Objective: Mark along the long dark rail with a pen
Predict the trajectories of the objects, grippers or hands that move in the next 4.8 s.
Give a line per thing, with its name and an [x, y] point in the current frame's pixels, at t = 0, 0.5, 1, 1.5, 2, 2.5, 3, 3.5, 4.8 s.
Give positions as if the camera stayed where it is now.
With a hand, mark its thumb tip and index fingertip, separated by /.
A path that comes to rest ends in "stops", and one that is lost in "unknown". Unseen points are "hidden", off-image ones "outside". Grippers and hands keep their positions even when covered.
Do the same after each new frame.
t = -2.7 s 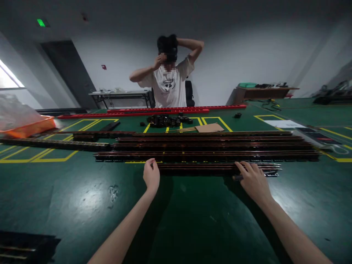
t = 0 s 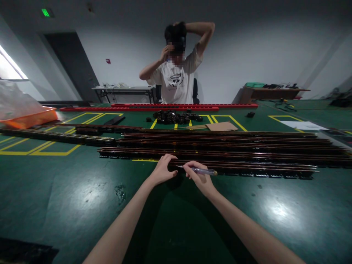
purple-grey pen: [199, 170] [197, 171] [200, 168] [197, 169] [203, 167] stops
right hand: [184, 167]/[183, 170] [183, 169]/[181, 169] [185, 166]/[186, 166] [183, 168]/[184, 168] [187, 165]/[189, 167] [186, 165]/[188, 167] [191, 163]/[192, 166] stops

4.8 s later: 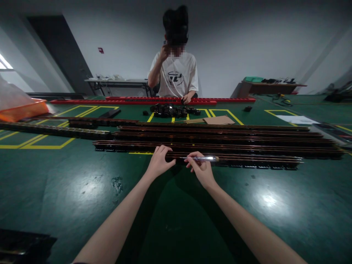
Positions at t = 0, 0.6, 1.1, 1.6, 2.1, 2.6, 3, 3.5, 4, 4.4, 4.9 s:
long dark rail with copper strips: [229, 161] [230, 161] [230, 161] [229, 162] [228, 162] [227, 162] [226, 162] [223, 162] stops
purple-grey pen: [201, 158] [205, 159] stops

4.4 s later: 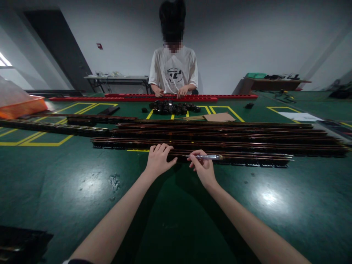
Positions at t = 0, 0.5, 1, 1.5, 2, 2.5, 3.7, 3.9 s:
long dark rail with copper strips: [221, 159] [220, 159] [219, 159] [219, 159] [219, 159] [216, 159] stops

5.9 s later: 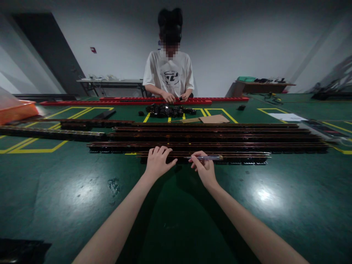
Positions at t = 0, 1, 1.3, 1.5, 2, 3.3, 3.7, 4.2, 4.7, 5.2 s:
long dark rail with copper strips: [203, 158] [204, 159] [201, 159] [201, 159] [201, 159] [196, 158] [192, 158] stops
left hand: [175, 158]/[171, 151] [175, 158]/[171, 151] [173, 158]/[170, 151] [172, 157]/[170, 150] [172, 157]/[171, 150] [167, 157]/[171, 150] [164, 157]/[171, 150] [162, 156]/[171, 150] [167, 158]/[171, 151] [174, 157]/[171, 151]

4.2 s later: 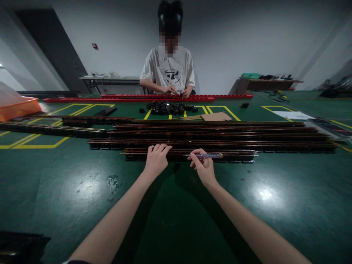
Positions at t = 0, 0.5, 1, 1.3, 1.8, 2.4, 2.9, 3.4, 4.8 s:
long dark rail with copper strips: [190, 156] [190, 156] [190, 156] [190, 156] [188, 156] [188, 156] [186, 157] [183, 156] [178, 156]
left hand: [162, 153]/[171, 147] [166, 156]/[171, 148] [174, 155]/[171, 149] [173, 154]/[171, 148] [172, 154]/[170, 149] [172, 154]/[171, 148] [170, 154]/[171, 148] [167, 154]/[171, 147] [164, 154]/[171, 148]

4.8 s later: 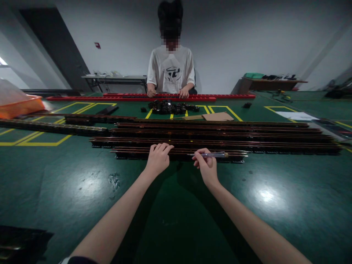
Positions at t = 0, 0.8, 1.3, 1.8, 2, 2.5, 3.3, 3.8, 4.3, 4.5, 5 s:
left hand: [165, 154]/[173, 147] [176, 155]/[173, 148] stops

